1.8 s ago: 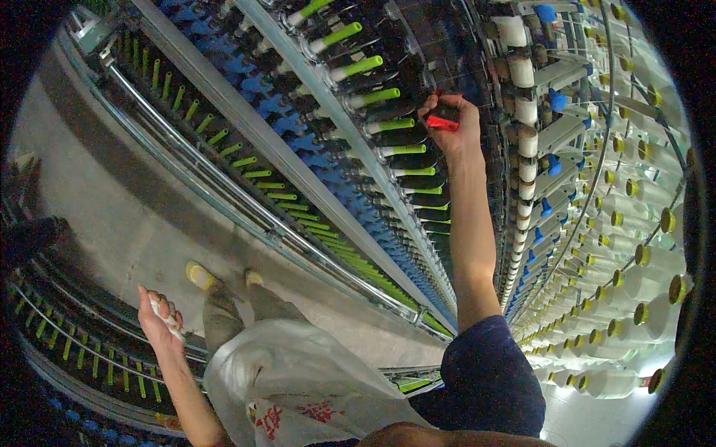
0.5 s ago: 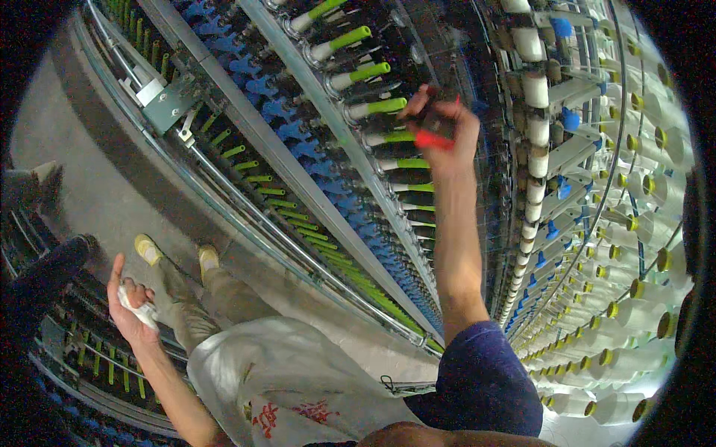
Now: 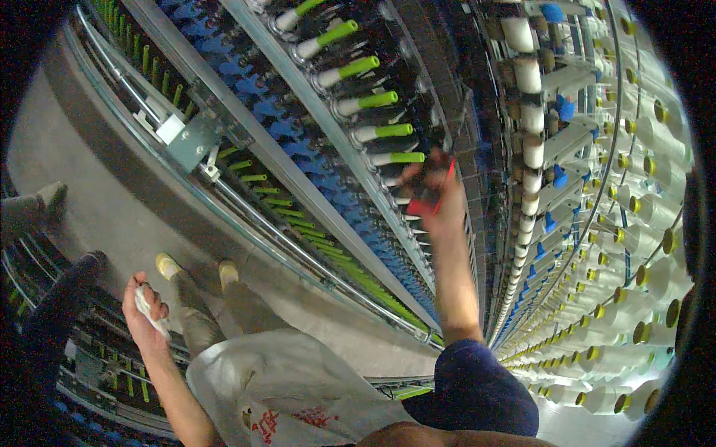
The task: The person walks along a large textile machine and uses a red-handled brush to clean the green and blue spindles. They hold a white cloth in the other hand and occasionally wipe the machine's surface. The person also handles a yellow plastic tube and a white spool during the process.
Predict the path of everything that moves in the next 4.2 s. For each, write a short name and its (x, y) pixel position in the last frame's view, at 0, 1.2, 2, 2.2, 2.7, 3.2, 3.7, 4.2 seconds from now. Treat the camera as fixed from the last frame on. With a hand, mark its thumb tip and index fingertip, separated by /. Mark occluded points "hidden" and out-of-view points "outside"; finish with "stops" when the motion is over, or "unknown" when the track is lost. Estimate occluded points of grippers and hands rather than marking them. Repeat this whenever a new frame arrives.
red and black cleaning tool: (432, 187) (128, 11) outside hidden hidden hidden hidden hidden
white wad of cotton fibre: (149, 310) (24, 158) hidden hidden hidden hidden hidden hidden
right hand: (436, 173)/(434, 154) (93, 38)/outside unknown

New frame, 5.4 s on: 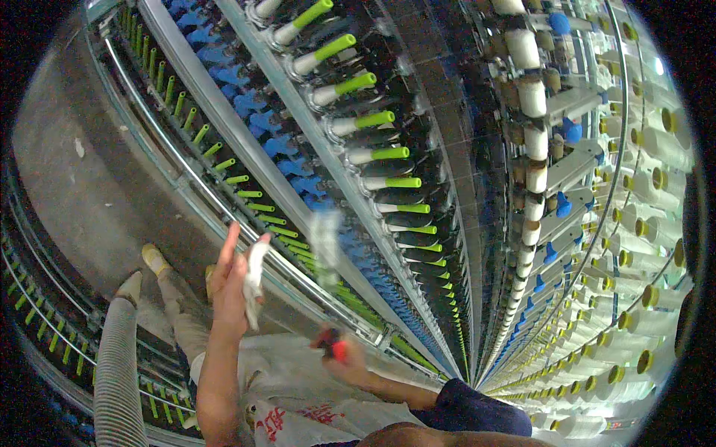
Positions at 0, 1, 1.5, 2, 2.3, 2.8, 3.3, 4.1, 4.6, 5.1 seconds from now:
red and black cleaning tool: (332, 344) (417, 55) (206, 238) (97, 91) hidden hidden hidden hidden hidden hidden
white wad of cotton fibre: (254, 279) (78, 235) (73, 173) hidden hidden hidden hidden hidden hidden hidden
left hand: (237, 257)/(245, 240) (69, 201)/(76, 195) (77, 130)/(91, 127) unknown
right hand: (323, 355)/(323, 328) (422, 34)/(410, 28) (179, 253)/(196, 196) (70, 132)/(106, 72) unknown

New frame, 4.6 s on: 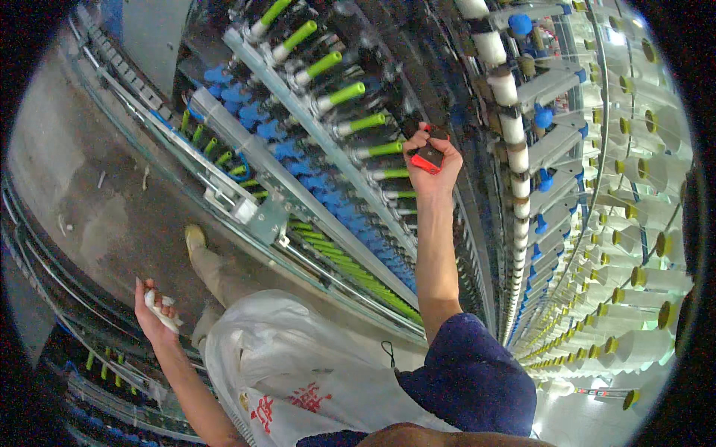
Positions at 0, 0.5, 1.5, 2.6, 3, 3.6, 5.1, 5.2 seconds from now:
red and black cleaning tool: (427, 153) (415, 157) (330, 68) hidden hidden hidden hidden hidden
white wad of cotton fibre: (161, 311) (141, 254) (76, 227) hidden hidden hidden hidden hidden
left hand: (135, 279)/(148, 282) (121, 217)/(132, 222) (68, 197)/(74, 201) unknown
right hand: (437, 141)/(425, 123) (414, 148)/(411, 133) (326, 50)/(327, 50) unknown

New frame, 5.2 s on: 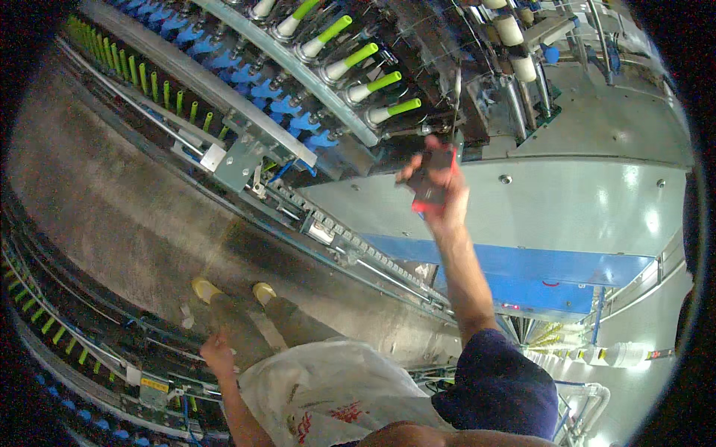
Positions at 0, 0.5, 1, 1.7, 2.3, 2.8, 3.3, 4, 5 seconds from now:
red and black cleaning tool: (434, 177) (454, 78) (448, 92) (250, 334) (106, 103) hidden hidden hidden hidden
white wad of cotton fibre: hidden hidden hidden (132, 260) (62, 246) (29, 193) hidden hidden hidden
left hand: (221, 330)/(223, 335) (224, 315)/(225, 330) (219, 316)/(215, 327) (105, 213)/(123, 215) (49, 218)/(54, 215) (25, 179)/(29, 170) unknown
right hand: (438, 177)/(429, 143) (448, 58)/(441, 55) (449, 75)/(445, 73) (262, 351)/(242, 315) (89, 132)/(110, 86) unknown

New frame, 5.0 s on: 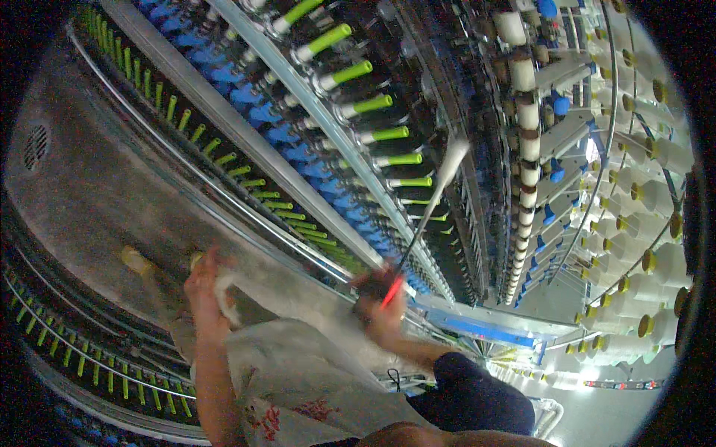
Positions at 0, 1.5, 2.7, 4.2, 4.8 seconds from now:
red and black cleaning tool: (381, 291) (95, 320) hidden hidden hidden
white wad of cotton fibre: (226, 295) (19, 204) hidden hidden hidden
right hand: (365, 288)/(371, 273) (104, 354)/(85, 315) unknown

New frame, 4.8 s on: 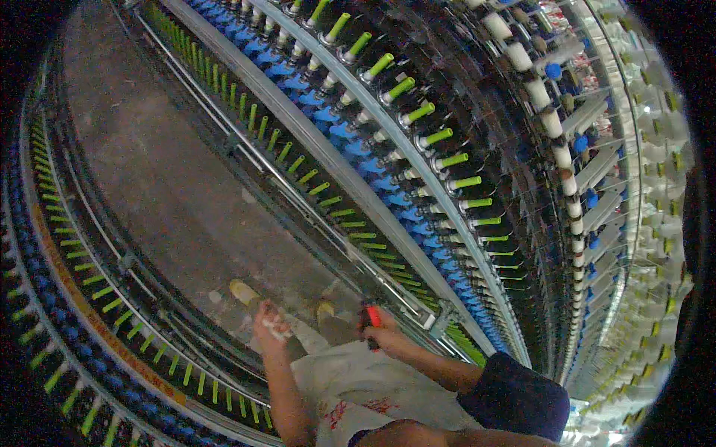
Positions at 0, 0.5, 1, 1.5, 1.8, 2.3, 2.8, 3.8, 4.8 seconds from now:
red and black cleaning tool: (370, 320) (270, 282) (176, 167) outside outside (79, 78) (99, 25) hidden hidden
white wad of cotton fibre: (276, 329) (177, 310) (131, 209) (72, 136) (64, 116) (80, 40) (60, 53) hidden hidden
left hand: (259, 303)/(266, 303) (165, 281)/(170, 286) (132, 183)/(131, 190) (78, 121)/(78, 127) (71, 103)/(71, 107) (84, 36)/(87, 35) (62, 50)/(61, 50) unknown
right hand: (365, 335)/(361, 312) (262, 303)/(258, 268) (163, 180)/(175, 161) outside outside (71, 85)/(80, 77) (90, 31)/(98, 28) unknown

